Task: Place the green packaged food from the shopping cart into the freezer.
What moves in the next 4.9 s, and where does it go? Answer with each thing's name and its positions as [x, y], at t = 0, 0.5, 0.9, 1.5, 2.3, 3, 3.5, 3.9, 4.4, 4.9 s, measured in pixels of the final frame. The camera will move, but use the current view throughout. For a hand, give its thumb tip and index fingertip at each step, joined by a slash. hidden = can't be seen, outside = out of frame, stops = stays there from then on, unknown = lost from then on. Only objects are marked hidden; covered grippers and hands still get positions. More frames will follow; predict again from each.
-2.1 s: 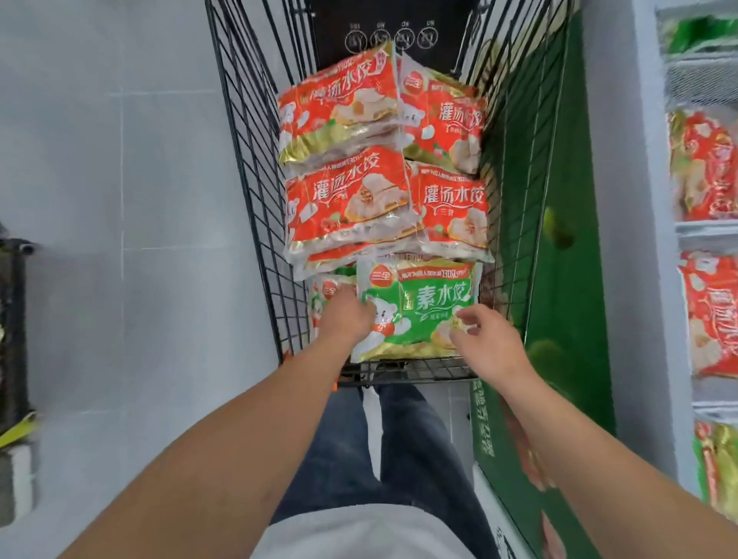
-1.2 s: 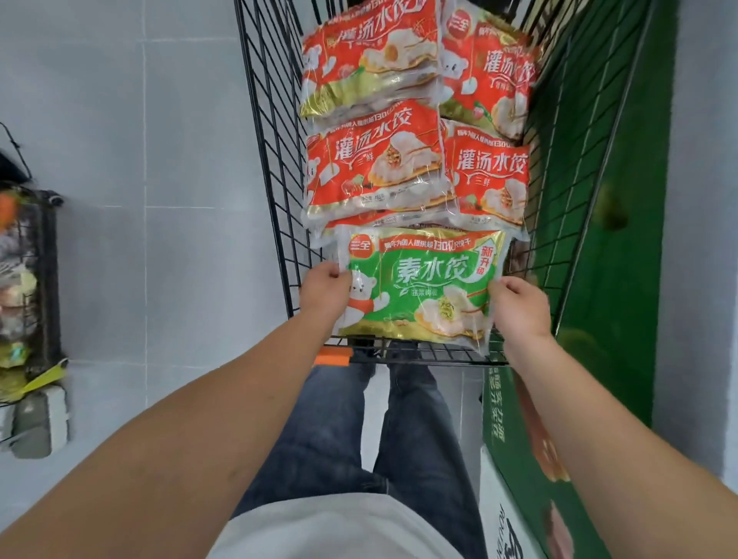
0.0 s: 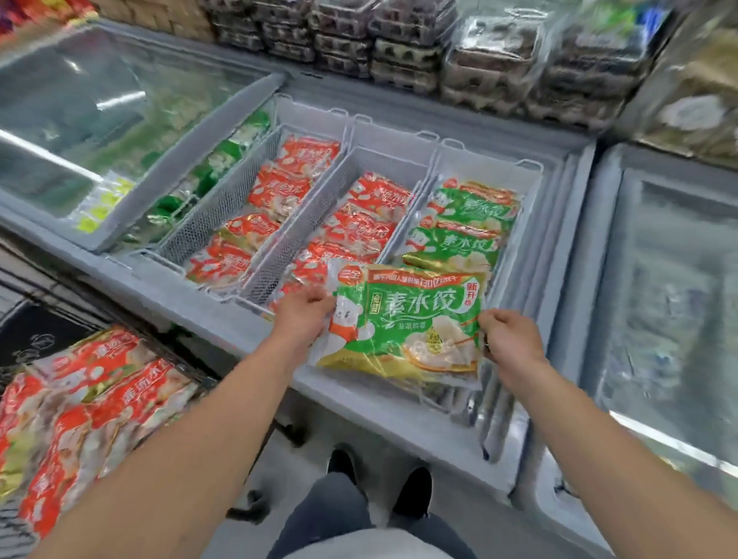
green dumpling bag: [406, 322] [446, 255] [465, 225] [474, 211] [474, 200] stops
green dumpling bag: [167, 498] [167, 498] [167, 498] [167, 498] [167, 498] [167, 498] [167, 498] [155, 495] [187, 482] [183, 478]
left hand: [333, 305]/[329, 311] [400, 212]/[400, 209] [429, 181]/[430, 180] [441, 182]/[434, 174] [340, 301]/[338, 296] [40, 543]/[47, 531] [58, 555]/[70, 554] [102, 540]/[97, 545] [129, 550]/[128, 545] [131, 542]/[127, 546]
right hand: [480, 317]/[475, 329] [510, 235]/[500, 241] [512, 199]/[504, 201] [484, 196]/[501, 197] [399, 319]/[404, 308] [150, 476]/[159, 443] [157, 479]/[164, 452] [179, 461]/[189, 436] [197, 446]/[200, 441] [204, 433]/[193, 440]

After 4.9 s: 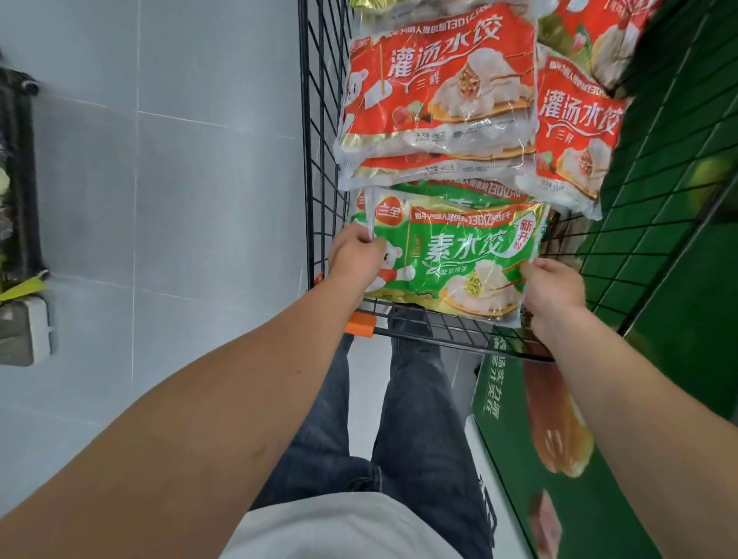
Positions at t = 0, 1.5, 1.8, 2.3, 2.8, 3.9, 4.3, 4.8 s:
green dumpling bag: [452, 256] outside outside outside outside outside stops
left hand: [380, 243]/[377, 245] outside outside outside outside outside [546, 399]/[529, 351] [396, 234]/[383, 211]
right hand: [523, 267]/[517, 266] outside outside outside outside outside [643, 506]/[652, 451] [524, 298]/[539, 272]

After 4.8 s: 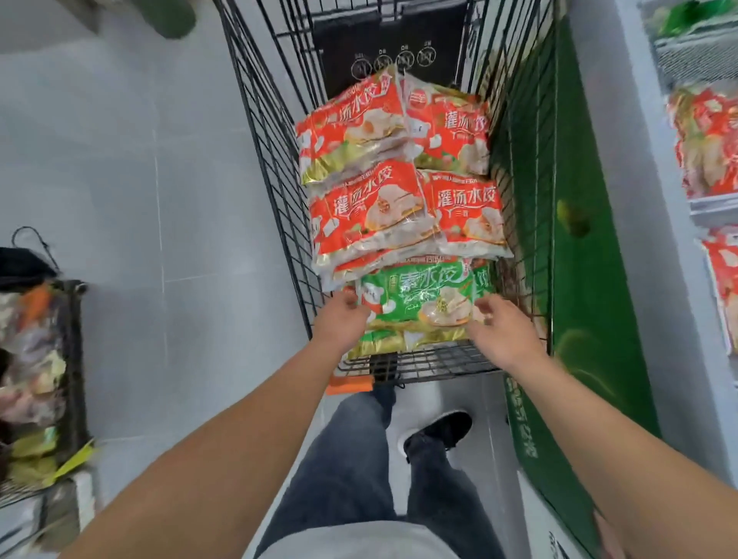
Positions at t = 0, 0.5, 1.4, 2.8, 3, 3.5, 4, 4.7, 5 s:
green dumpling bag: [417, 294] [418, 292] [476, 329] outside outside outside outside stops
left hand: [365, 307]/[354, 295] [361, 280]/[364, 284] [386, 320]/[386, 313] outside outside outside outside [638, 429]/[620, 389] [440, 372]/[422, 345]
right hand: [466, 323]/[474, 303] [469, 282]/[473, 273] [569, 340]/[558, 333] outside outside outside outside outside [576, 417]/[569, 377]

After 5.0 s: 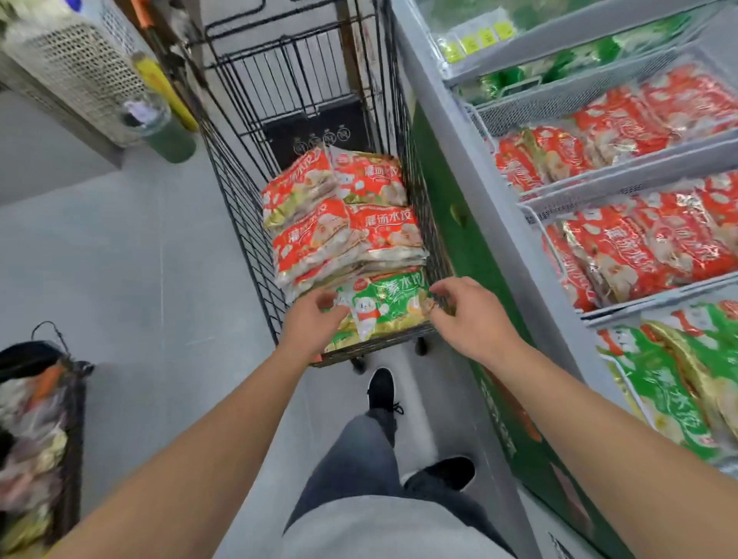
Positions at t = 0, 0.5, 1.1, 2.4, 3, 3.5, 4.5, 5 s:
green dumpling bag: [389, 302] [389, 302] [384, 298] [372, 292] [608, 397] outside outside outside
left hand: [346, 304]/[337, 294] [331, 301]/[326, 303] [351, 306]/[352, 307] [314, 299]/[317, 295] [508, 329]/[515, 333] [737, 320]/outside outside outside
right hand: [432, 308]/[430, 289] [386, 296]/[391, 288] [397, 300]/[403, 294] [430, 276]/[423, 279] [729, 443]/[720, 440] outside outside outside

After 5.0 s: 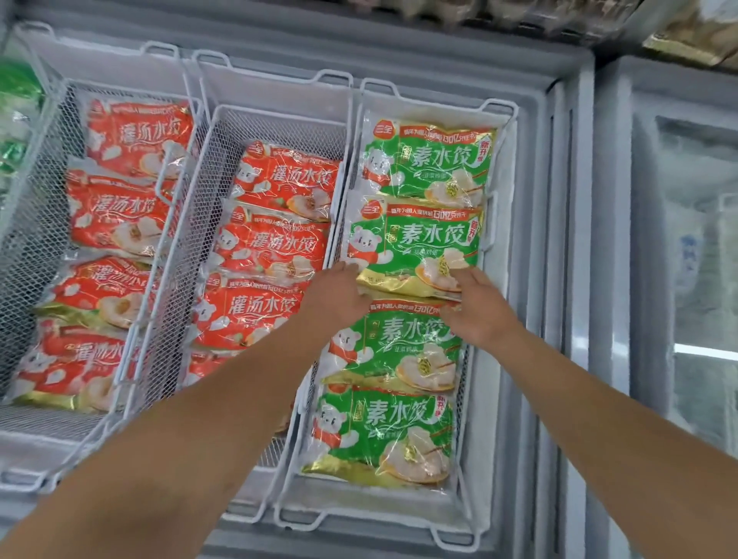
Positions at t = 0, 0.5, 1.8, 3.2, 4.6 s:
left hand: [368, 295]/[353, 265] [358, 439]/[326, 393] outside outside outside
right hand: [441, 310]/[453, 269] [438, 465]/[435, 400] outside [179, 554]/[184, 557] outside

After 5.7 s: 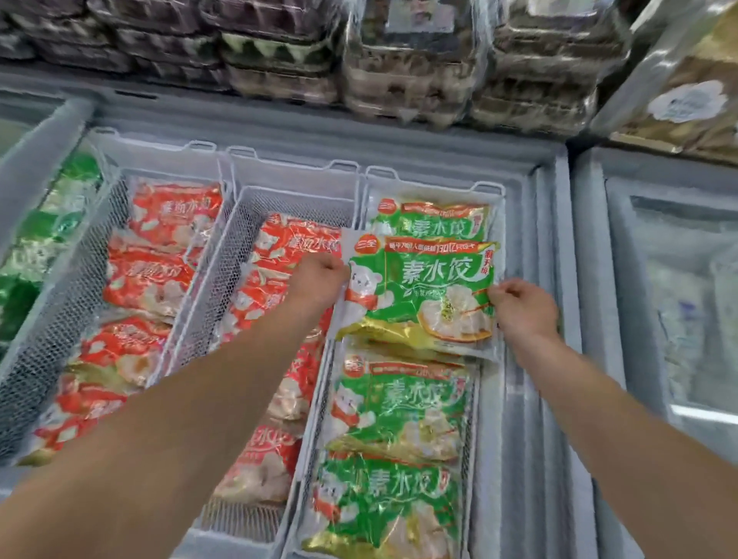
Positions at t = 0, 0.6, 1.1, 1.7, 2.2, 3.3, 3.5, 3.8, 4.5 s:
green dumpling bag: [419, 289] [428, 231] [430, 235] [430, 235] hidden hidden hidden hidden hidden
left hand: [344, 273]/[347, 280] [383, 268]/[374, 228] [383, 282]/[371, 253] outside/[260, 544] outside outside outside outside outside
right hand: [490, 285]/[487, 296] [443, 282]/[458, 254] [442, 311]/[456, 278] outside/[365, 497] outside outside outside outside outside

